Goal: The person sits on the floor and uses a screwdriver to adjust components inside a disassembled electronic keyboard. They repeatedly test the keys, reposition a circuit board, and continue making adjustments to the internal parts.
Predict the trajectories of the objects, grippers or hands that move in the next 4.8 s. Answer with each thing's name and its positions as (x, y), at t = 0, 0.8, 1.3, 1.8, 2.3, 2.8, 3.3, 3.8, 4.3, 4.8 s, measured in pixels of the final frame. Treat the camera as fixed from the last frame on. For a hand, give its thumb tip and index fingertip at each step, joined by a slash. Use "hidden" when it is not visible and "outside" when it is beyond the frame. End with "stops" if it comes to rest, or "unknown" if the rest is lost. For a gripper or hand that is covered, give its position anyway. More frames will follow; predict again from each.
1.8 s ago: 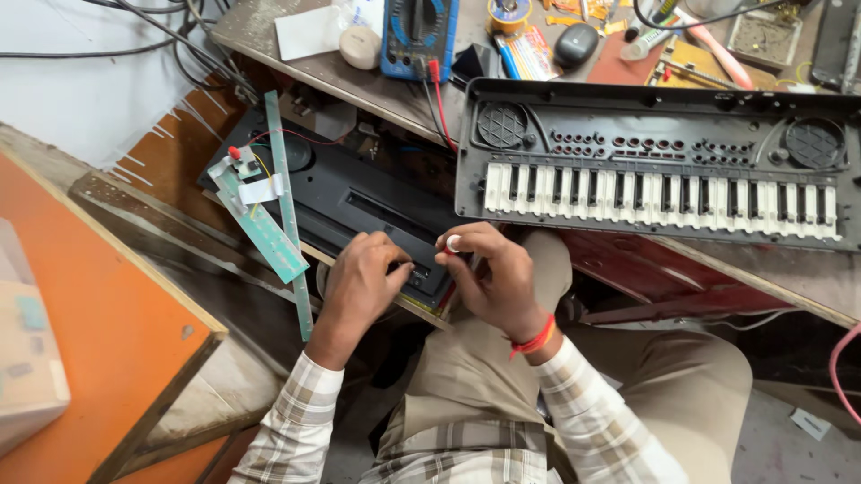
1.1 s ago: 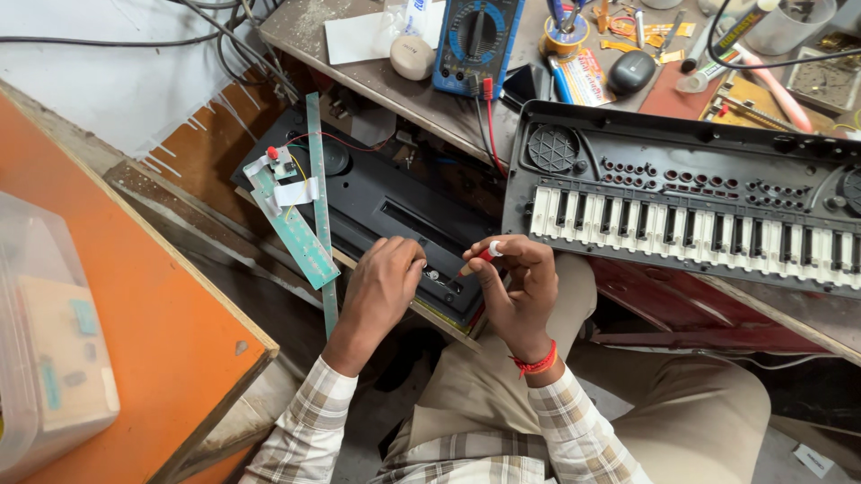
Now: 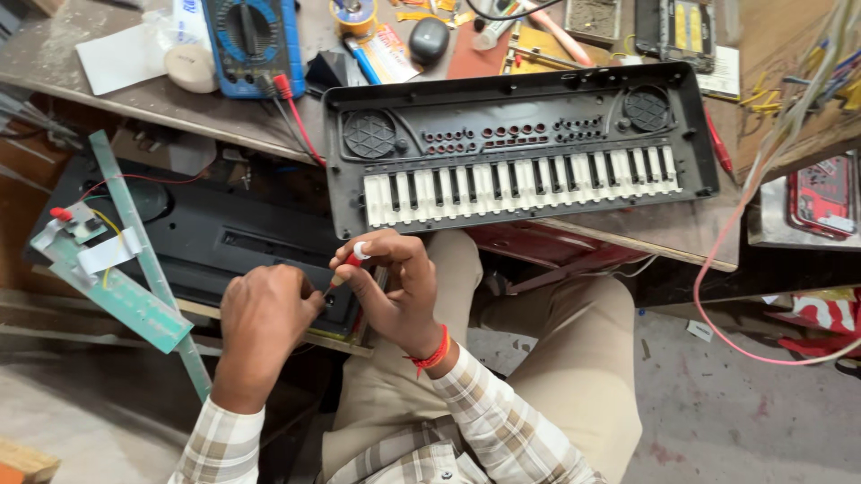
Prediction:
red and cream screwdriver: (348, 265) (387, 279) (427, 267) (728, 108) (689, 108) (674, 109) (681, 112) (678, 115) (669, 117) (658, 115)
left hand: (323, 297)/(305, 298) (323, 306)/(308, 307) (347, 251)/(341, 254) (601, 137)/(611, 124) (596, 129)/(600, 120) (591, 133)/(597, 128) (599, 137)/(608, 114) (589, 130)/(628, 97) (594, 147)/(613, 79) (589, 144)/(610, 73)
right hand: (341, 271)/(365, 250) (383, 280)/(409, 261) (427, 265)/(459, 250) (777, 81)/(829, 78) (709, 91)/(758, 92) (687, 92)/(730, 96) (694, 93)/(740, 96) (696, 94)/(745, 92) (680, 99)/(725, 98) (668, 96)/(715, 96)

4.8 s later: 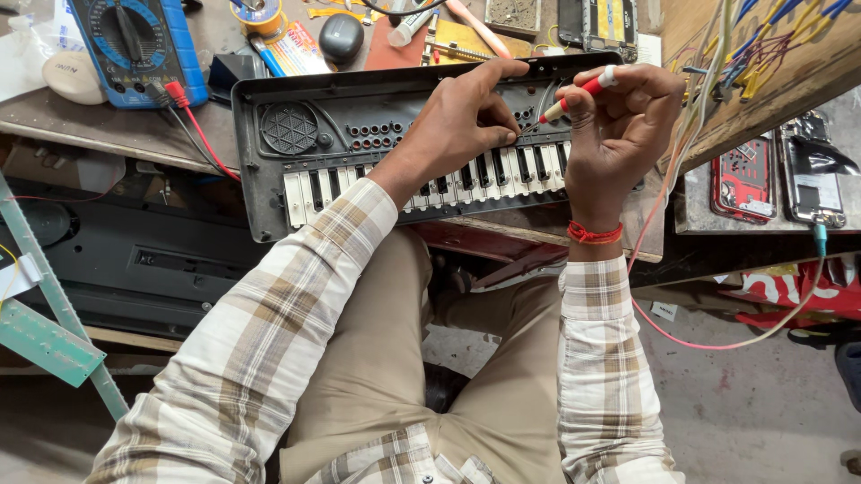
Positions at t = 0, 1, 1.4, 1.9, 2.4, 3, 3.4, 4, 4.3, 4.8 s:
left hand: (511, 136)/(524, 64) (512, 131)/(529, 58) (513, 132)/(529, 57) stops
right hand: (571, 84)/(614, 82) (554, 107)/(596, 84) (554, 101)/(592, 86) (542, 91)/(604, 75) (541, 101)/(594, 82) (549, 93)/(604, 81) (547, 94)/(605, 78) (551, 76)/(606, 80) (548, 101)/(596, 88) (548, 77)/(606, 77)

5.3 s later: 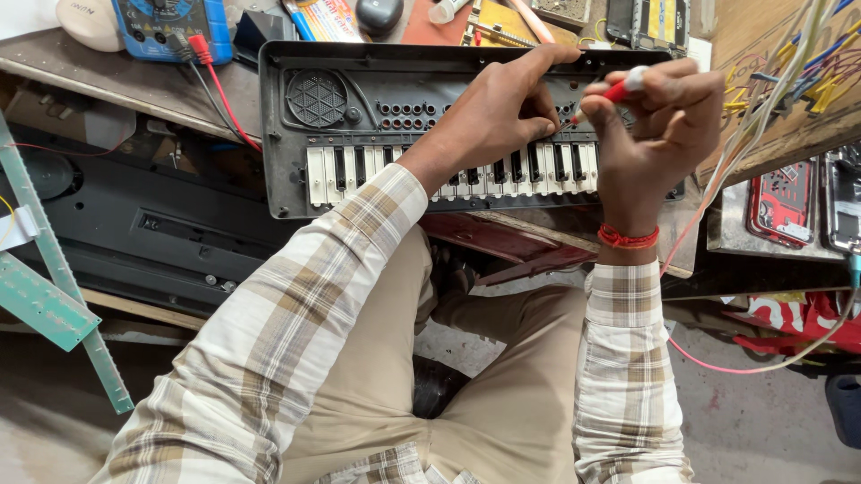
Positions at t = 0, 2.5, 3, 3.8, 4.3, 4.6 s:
red and cream screwdriver: (601, 98) hidden hidden (212, 285) (197, 313) (199, 315)

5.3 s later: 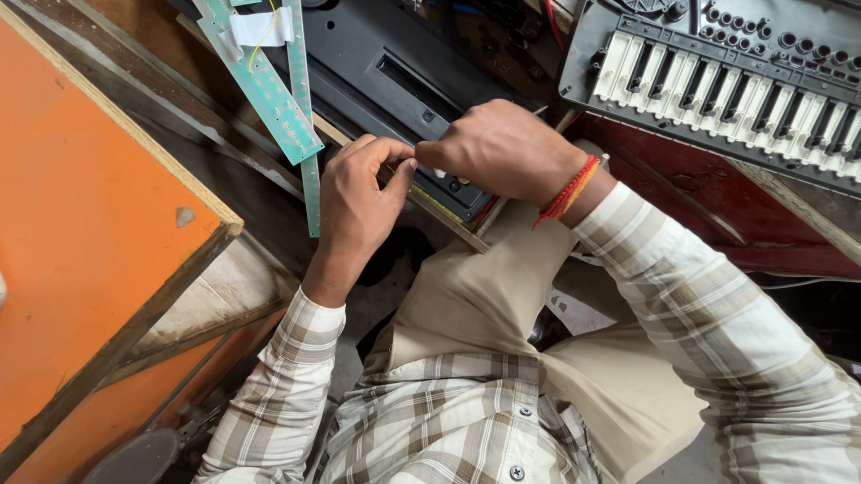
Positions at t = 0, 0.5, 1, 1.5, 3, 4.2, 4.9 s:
red and cream screwdriver: (452, 177) (456, 166) (445, 164) (449, 175) hidden outside outside
left hand: (411, 162)/(409, 155) (410, 157)/(406, 154) (400, 154)/(395, 151) (403, 153)/(401, 147) outside outside outside
right hand: (442, 158)/(428, 150) (451, 152)/(437, 145) (440, 148)/(428, 143) (445, 161)/(427, 144) outside outside outside

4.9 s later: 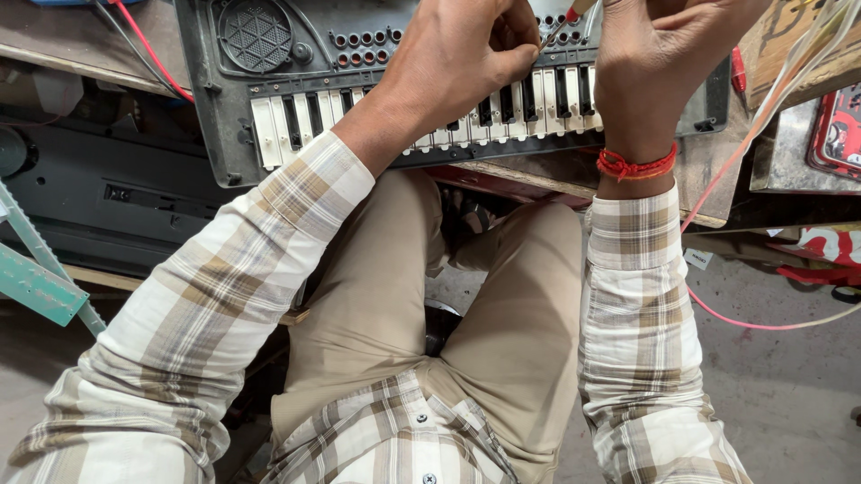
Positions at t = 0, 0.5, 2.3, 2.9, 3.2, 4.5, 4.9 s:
red and cream screwdriver: (576, 12) (576, 12) (563, 23) stops
right hand: outside outside outside outside (653, 4)/(678, 4) outside outside

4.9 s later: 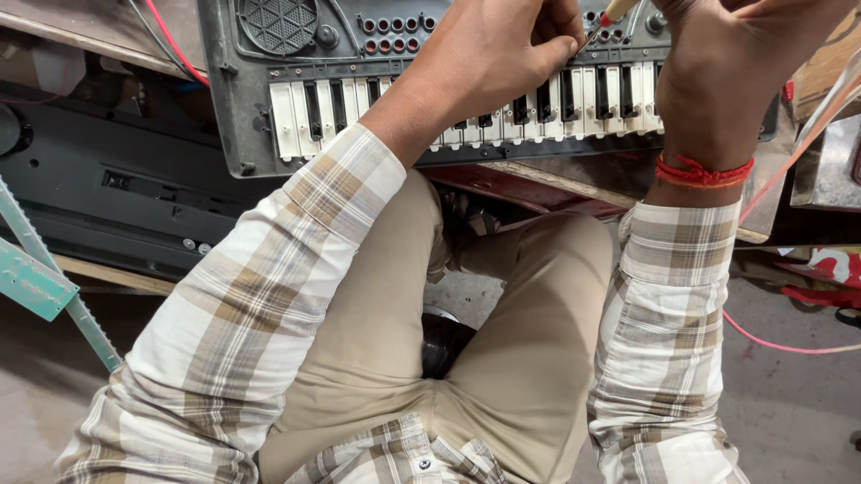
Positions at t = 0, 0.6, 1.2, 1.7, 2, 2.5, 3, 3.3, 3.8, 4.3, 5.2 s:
red and cream screwdriver: (618, 9) (620, 8) (627, 5) (619, 7) (630, 2) (623, 3) outside (623, 5) (612, 3) (624, 7) outside
left hand: (569, 42)/(566, 36) (568, 39)/(567, 38) (567, 38)/(566, 31) (568, 39)/(568, 32) (568, 37)/(567, 29) (568, 39)/(567, 29) (569, 36)/(568, 27) (567, 37)/(567, 30) (570, 41)/(568, 29) (567, 36)/(567, 33) (491, 71)/(484, 10)
right hand: outside outside outside (678, 2)/outside outside outside outside outside (651, 1)/outside outside outside

